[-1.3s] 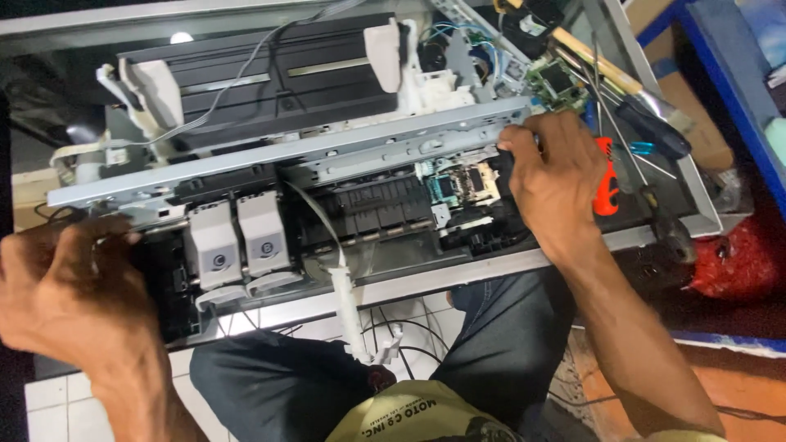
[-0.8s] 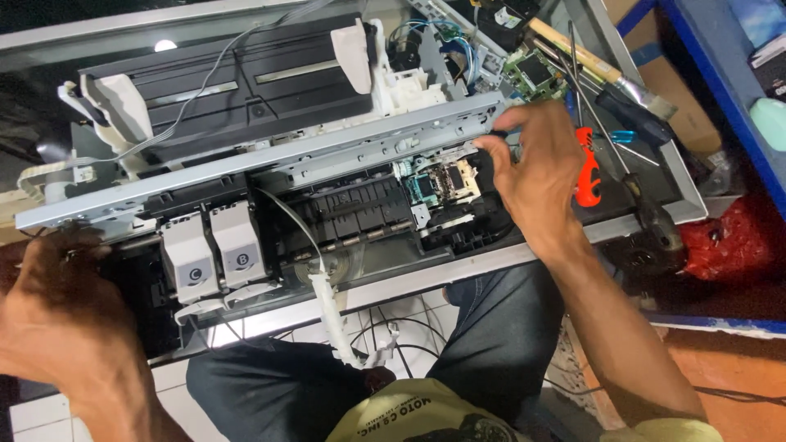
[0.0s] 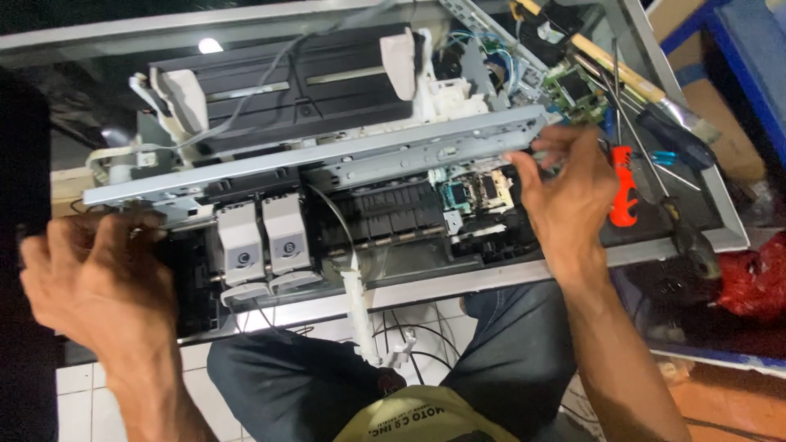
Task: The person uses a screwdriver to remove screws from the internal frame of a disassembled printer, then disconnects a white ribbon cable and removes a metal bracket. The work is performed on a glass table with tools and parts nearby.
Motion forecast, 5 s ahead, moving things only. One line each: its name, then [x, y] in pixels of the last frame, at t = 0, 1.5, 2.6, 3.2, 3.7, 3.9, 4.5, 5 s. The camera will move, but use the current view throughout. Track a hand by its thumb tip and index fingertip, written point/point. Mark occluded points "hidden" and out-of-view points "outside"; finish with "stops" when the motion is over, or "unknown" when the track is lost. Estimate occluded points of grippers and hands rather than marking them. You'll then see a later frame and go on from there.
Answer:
grey ink cartridge carriage: [262, 237] [262, 237] [257, 228] [269, 228] [306, 221] [349, 215] [449, 194] [473, 193]
left hand: [130, 224]/[130, 235] [133, 238]/[58, 173] [275, 249]/[200, 207] [314, 258]/[219, 199] [374, 252]/[248, 201] [411, 252]/[300, 189] [488, 245]/[409, 175] [305, 230]/[316, 202]
right hand: [502, 149]/[550, 141] [526, 144]/[497, 143] [542, 145]/[555, 131] [530, 142]/[541, 132] [519, 139]/[498, 144] [508, 134]/[496, 146] [509, 140]/[497, 146] [544, 167]/[545, 145]

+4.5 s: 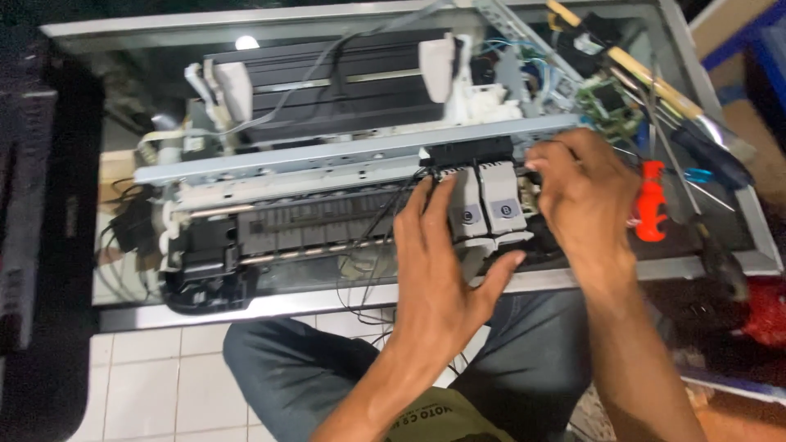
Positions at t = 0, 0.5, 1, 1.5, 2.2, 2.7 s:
grey ink cartridge carriage: [483, 201] [506, 202] [506, 202] [506, 202] [506, 206] [494, 213]
left hand: [521, 254]/[449, 180] [342, 227]/[356, 200] [274, 222]/[286, 190] [278, 205]/[274, 194] [265, 217]/[275, 195] [262, 222]/[254, 208]
right hand: [545, 152]/[533, 158] [582, 181]/[583, 159] [487, 266]/[585, 178] [459, 265]/[553, 192] [470, 242]/[547, 202] [461, 243]/[530, 213]

